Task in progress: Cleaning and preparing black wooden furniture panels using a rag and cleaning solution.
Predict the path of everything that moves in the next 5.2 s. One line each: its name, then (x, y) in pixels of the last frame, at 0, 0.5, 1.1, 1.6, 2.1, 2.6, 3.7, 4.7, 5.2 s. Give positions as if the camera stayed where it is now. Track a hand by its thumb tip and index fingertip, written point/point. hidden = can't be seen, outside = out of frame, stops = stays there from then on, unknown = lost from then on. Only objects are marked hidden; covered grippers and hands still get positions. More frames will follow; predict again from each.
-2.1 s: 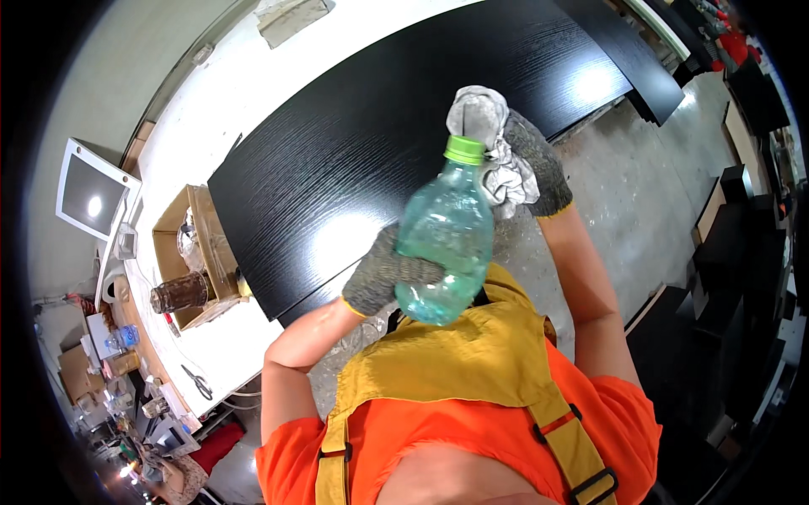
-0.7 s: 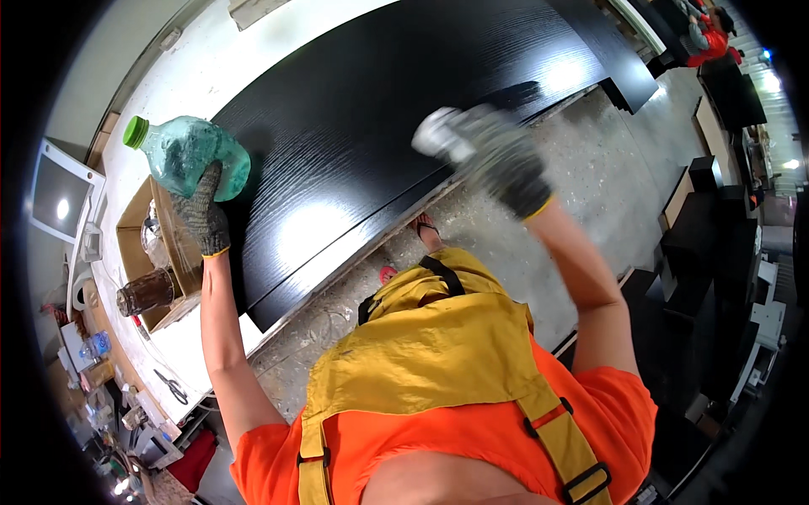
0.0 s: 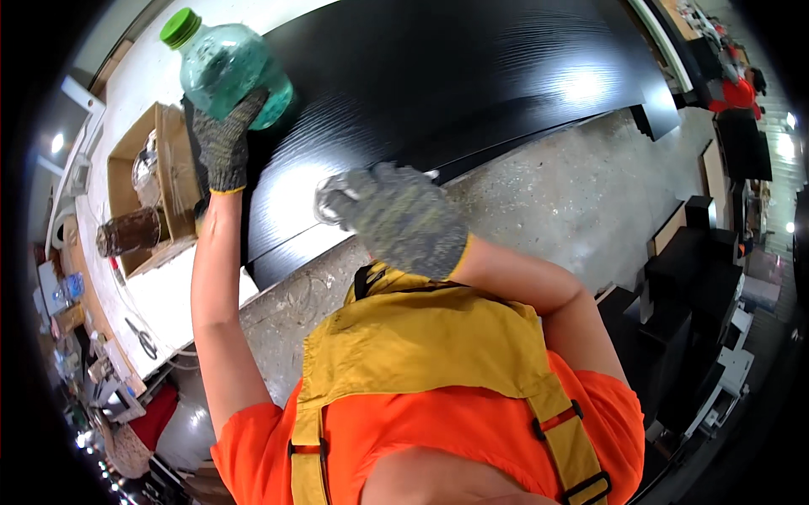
green plastic bottle: (231, 73) (251, 86) (264, 81) (275, 60) (242, 81) (240, 90) (274, 33) outside outside
white-gray rag: (334, 202) (524, 133) (310, 230) (253, 256) (477, 7) outside outside (638, 94) (534, 94)
left hand: (261, 96)/(223, 73) (271, 86)/(246, 58) (272, 98)/(260, 68) (280, 94)/(271, 68) (264, 110)/(243, 78) (265, 118)/(239, 87) (296, 52)/(275, 36) (333, 13)/(319, 2) (326, 10)/outside
right hand: (375, 217)/(360, 188) (536, 151)/(524, 121) (334, 228)/(304, 217) (264, 255)/(248, 247) (478, 22)/(472, 14) outside outside (643, 101)/(647, 98) (532, 108)/(537, 94)

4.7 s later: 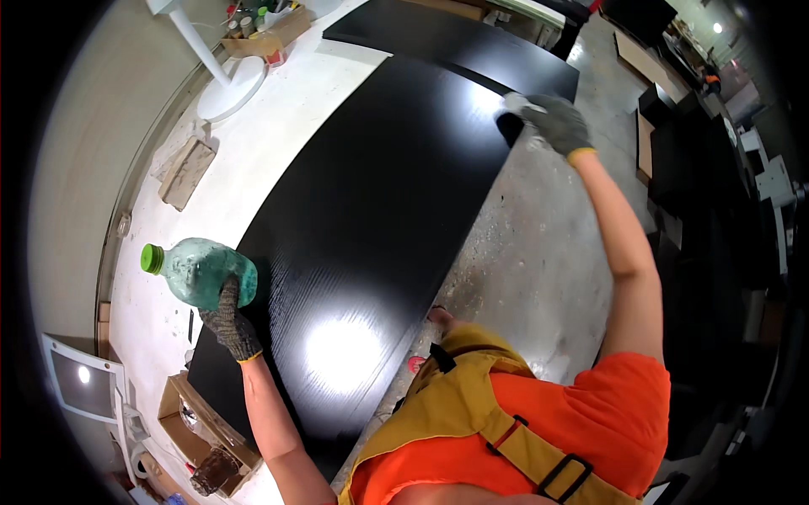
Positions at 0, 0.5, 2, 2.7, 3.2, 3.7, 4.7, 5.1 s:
white-gray rag: (518, 107) (428, 209) (441, 184) (525, 112) (374, 345) (378, 322) (440, 210) (402, 134)
right hand: (527, 112)/(529, 100) (434, 224)/(430, 206) (446, 192)/(446, 172) (522, 105)/(522, 106) (393, 329)/(376, 311) (398, 325)/(381, 311) (452, 216)/(445, 196) (395, 136)/(399, 121)

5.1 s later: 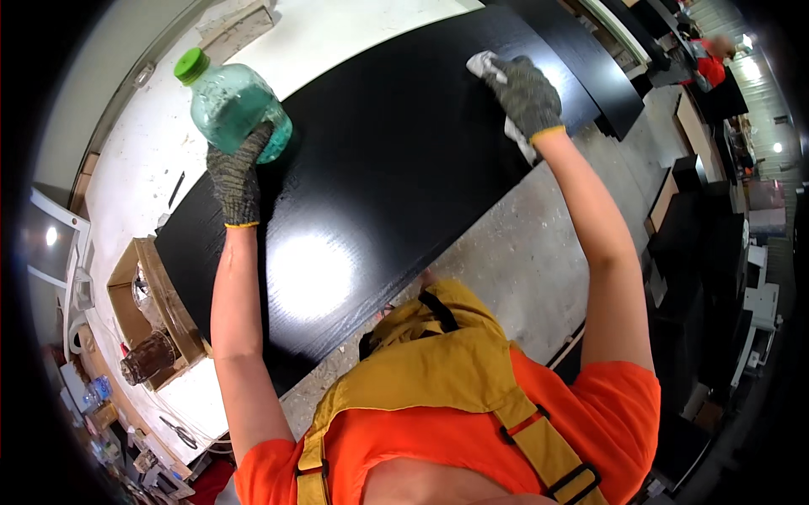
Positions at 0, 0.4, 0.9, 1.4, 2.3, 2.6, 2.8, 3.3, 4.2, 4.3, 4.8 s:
green plastic bottle: (238, 110) (232, 115) (236, 116) (237, 104) (279, 454) (300, 454) (297, 454) (229, 421) (209, 397) stops
white-gray rag: (490, 73) (398, 159) (362, 188) (501, 41) (236, 184) (235, 346) (266, 341) (281, 362) (288, 294) (241, 278) (483, 29)
left hand: (265, 125)/(246, 114) (262, 137)/(244, 123) (268, 137)/(249, 125) (265, 128)/(244, 117) (297, 448)/(277, 451) (319, 448)/(297, 449) (317, 449)/(296, 449) (246, 414)/(236, 411) (234, 372)/(220, 372) (218, 369)/(203, 371) (279, 353)/(235, 303)
right hand: (487, 71)/(491, 62) (409, 166)/(403, 149) (382, 205)/(359, 196) (491, 27)/(497, 22) (220, 167)/(216, 150) (227, 337)/(211, 340) (290, 330)/(251, 327) (274, 350)/(256, 346) (312, 298)/(257, 284) (291, 301)/(224, 273) (468, 44)/(494, 9)

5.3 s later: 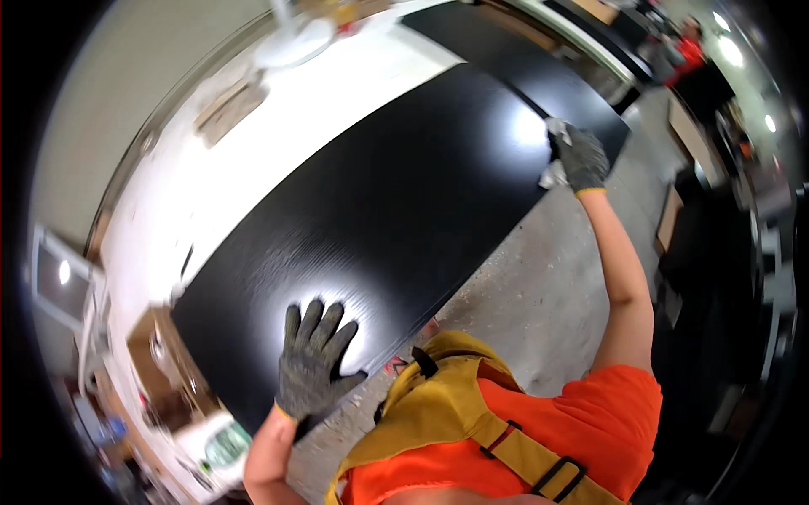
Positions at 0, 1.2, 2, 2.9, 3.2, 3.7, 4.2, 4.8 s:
white-gray rag: (556, 151) (281, 313) (283, 343) (283, 343) (283, 343) (283, 343) (278, 277) (278, 266)
yellow sanding sponge: hidden (232, 398) (255, 413) (172, 282) (187, 277) (312, 145) (370, 101) (497, 49)
left hand: (367, 376)/(352, 325) (230, 416)/(232, 412) (346, 372)/(336, 341) (356, 399)/(333, 380) (349, 401)/(329, 383) (330, 369)/(307, 338) (359, 268)/(348, 234) (356, 274)/(349, 242)
right hand: (559, 131)/(568, 128) (294, 304)/(254, 278) (265, 436)/(227, 425) (171, 304)/(170, 276) (187, 290)/(191, 280) (303, 157)/(316, 146) (373, 102)/(382, 99) (492, 44)/(500, 42)

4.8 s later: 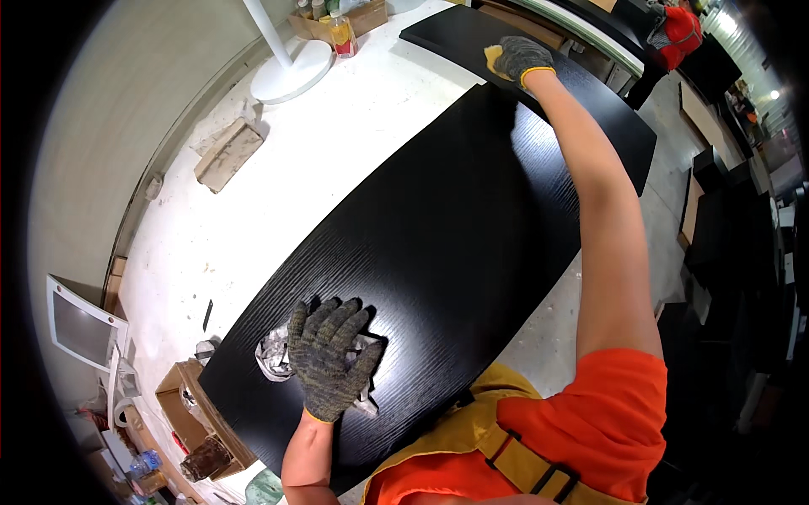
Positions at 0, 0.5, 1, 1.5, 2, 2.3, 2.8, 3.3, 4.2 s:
white-gray rag: (297, 353) (303, 355) (340, 359) (327, 344) (282, 395) (283, 397) (287, 399) (283, 392) (305, 376)
yellow sanding sponge: (498, 61) (566, 133) (616, 182) (528, 306) (541, 308) (422, 412) (332, 492) (371, 447) (557, 274)
left hand: (380, 345)/(368, 315) (376, 343)/(367, 313) (324, 347)/(291, 311) (305, 354)/(283, 324) (263, 408)/(240, 384) (265, 408)/(241, 383) (272, 400)/(246, 376) (262, 400)/(241, 376) (282, 386)/(265, 360)
right hand: (493, 57)/(502, 52) (564, 135)/(567, 120) (614, 184)/(623, 168) (516, 315)/(532, 291) (532, 315)/(556, 282) (421, 419)/(422, 401) (345, 492)/(310, 486) (379, 452)/(356, 443) (552, 284)/(562, 252)

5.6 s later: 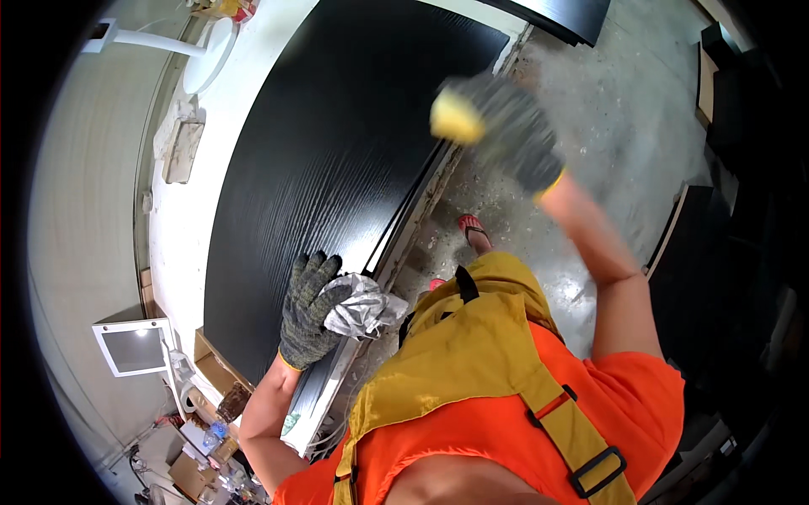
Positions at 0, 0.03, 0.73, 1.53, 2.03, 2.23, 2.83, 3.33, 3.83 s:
white-gray rag: (363, 307) (365, 304) (520, 60) (388, 283) (384, 282) (382, 285) (503, 88) (519, 31) (362, 324)
yellow sanding sponge: (455, 117) (489, 81) (628, 156) (441, 143) (453, 128) (413, 171) (606, 150) (627, 136) (389, 35)
left hand: (356, 319)/(348, 284) (356, 318)/(350, 282) (503, 61)/(510, 23) (373, 291)/(380, 264) (370, 289)/(376, 258) (370, 289)/(376, 258) (478, 85)/(492, 42) (497, 36)/(500, 15) (365, 333)/(343, 294)
right hand: (449, 133)/(442, 97) (474, 101)/(473, 64) (623, 156)/(634, 136) (431, 160)/(440, 110) (441, 148)/(447, 95) (430, 175)/(417, 127) (602, 148)/(619, 132) (621, 137)/(635, 109) (377, 40)/(383, 16)

